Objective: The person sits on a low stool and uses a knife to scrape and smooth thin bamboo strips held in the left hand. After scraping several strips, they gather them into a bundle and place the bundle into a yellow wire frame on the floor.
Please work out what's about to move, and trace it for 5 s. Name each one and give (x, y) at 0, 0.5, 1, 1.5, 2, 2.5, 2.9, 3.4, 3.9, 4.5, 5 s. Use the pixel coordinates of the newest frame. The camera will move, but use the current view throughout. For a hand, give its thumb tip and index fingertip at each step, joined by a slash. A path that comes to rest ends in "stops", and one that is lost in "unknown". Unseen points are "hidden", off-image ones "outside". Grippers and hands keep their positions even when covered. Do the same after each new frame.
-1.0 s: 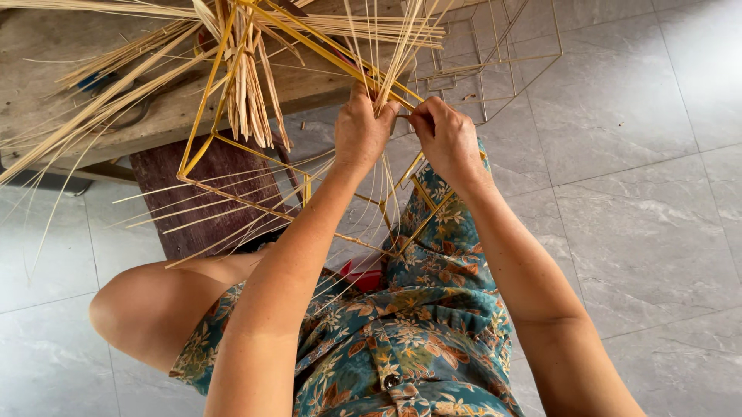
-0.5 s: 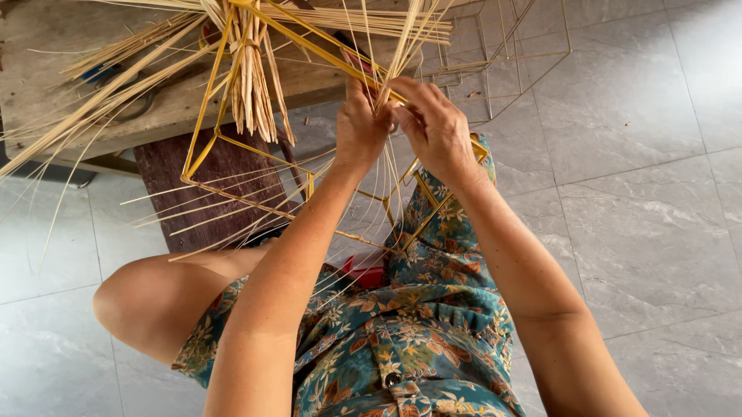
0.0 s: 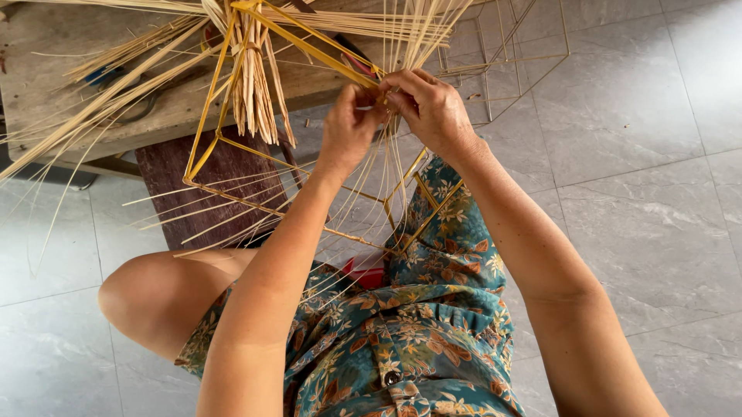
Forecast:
yellow wire frame with bamboo strips attached: (329, 141) (327, 141) (327, 141) (315, 129) (350, 119) (352, 118) (316, 140) (321, 137) (325, 129) (332, 136) (365, 110)
left hand: (385, 102)/(375, 96) (374, 103)/(379, 103) (394, 99)/(394, 100) (400, 98)/(404, 94) (419, 78)/(426, 58) (412, 56)/(424, 30) (398, 95)/(399, 95) (368, 127)/(363, 129) (360, 133)/(354, 118) (274, 151)/(257, 127) outside/(14, 291)
right hand: (388, 95)/(384, 83) (394, 91)/(395, 81) (389, 60)/(392, 67) (404, 105)/(409, 97) (423, 62)/(416, 55) (424, 57)/(423, 55) (428, 71)/(421, 69) (430, 66)/(428, 66) (432, 72)/(435, 66) (454, 145)/(451, 138) (579, 133)/(571, 129)

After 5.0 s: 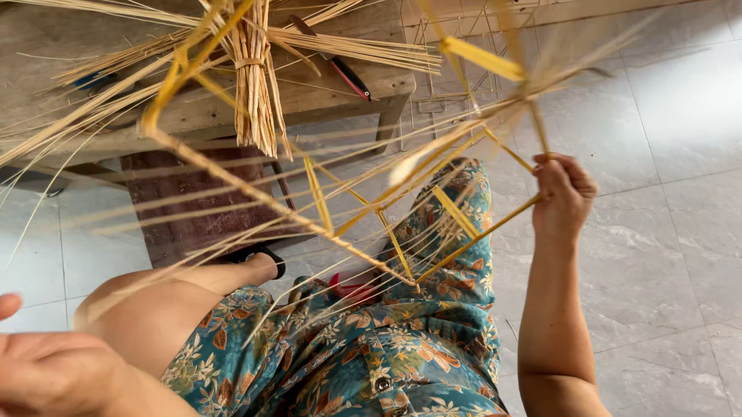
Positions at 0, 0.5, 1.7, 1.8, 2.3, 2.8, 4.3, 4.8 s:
yellow wire frame with bamboo strips attached: (359, 133) (540, 95) (480, 16) (461, 41) stops
left hand: outside/(7, 302) (105, 218)/(98, 208) (145, 179)/(144, 171) (129, 181)/(126, 173) (145, 181)/(135, 172) (172, 202)/(172, 205) (245, 262)/(240, 261) unknown
right hand: (552, 163)/(545, 159) (675, 98)/(669, 93) (580, 61)/(600, 48) (444, 109)/(450, 88) (388, 145)/(397, 150) (388, 145)/(404, 151) (371, 155)/(375, 145) (389, 171)/(388, 152)

